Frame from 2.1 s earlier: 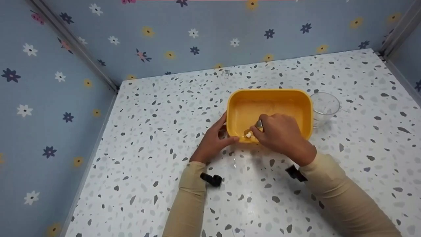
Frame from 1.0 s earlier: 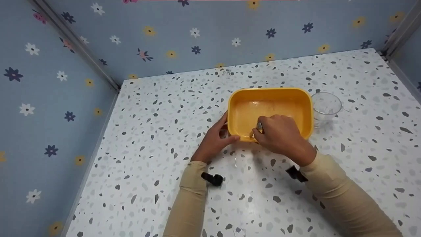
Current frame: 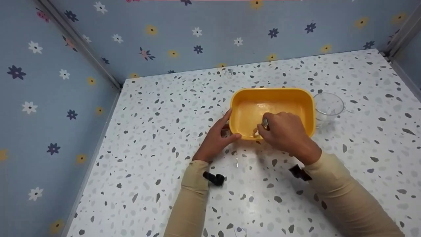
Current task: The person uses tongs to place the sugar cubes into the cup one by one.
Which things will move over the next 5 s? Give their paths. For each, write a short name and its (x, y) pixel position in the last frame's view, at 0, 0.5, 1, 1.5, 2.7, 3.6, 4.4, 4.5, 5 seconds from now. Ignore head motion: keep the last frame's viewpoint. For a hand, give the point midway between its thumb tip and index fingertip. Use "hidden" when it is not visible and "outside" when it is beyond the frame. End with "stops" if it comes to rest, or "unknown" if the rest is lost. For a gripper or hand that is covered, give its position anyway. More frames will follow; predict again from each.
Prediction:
metal tongs: (263, 125) (269, 119) (271, 117) (273, 115) (289, 106) (307, 98) (330, 90) (332, 90) (341, 90)
white sugar cube: (257, 134) (262, 127) (263, 125) (265, 123) (278, 113) (292, 105) (310, 98) (311, 98) (320, 98)
right hand: (258, 124) (264, 118) (267, 116) (270, 113) (287, 103) (306, 94) (331, 85) (332, 85) (342, 85)

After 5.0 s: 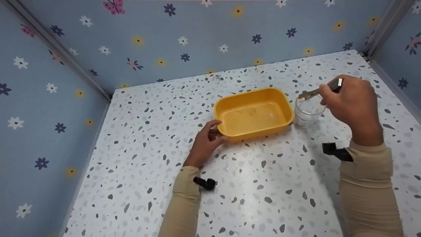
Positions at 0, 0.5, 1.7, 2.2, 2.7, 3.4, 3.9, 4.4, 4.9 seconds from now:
metal tongs: (319, 91) (321, 92) (314, 97) (313, 98) (314, 95) (316, 88) (303, 90) (292, 102) (286, 109)
right hand: (320, 86) (321, 87) (313, 95) (313, 95) (313, 91) (318, 82) (307, 85) (293, 94) (286, 101)

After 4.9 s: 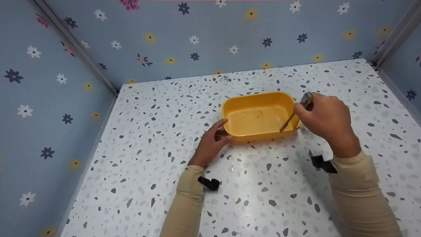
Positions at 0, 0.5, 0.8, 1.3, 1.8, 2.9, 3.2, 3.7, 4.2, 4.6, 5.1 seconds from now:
metal tongs: (295, 113) (295, 115) (291, 120) (289, 131) (297, 145) (291, 163) (290, 165) (289, 163) stops
left hand: (225, 124) (225, 124) (224, 124) (225, 124) (225, 124) (226, 124) (225, 123) (224, 122) (217, 118) (208, 118) (208, 110)
right hand: (297, 105) (295, 108) (292, 113) (289, 123) (291, 135) (274, 147) (275, 152) (275, 150) (276, 135) (274, 125) (277, 114)

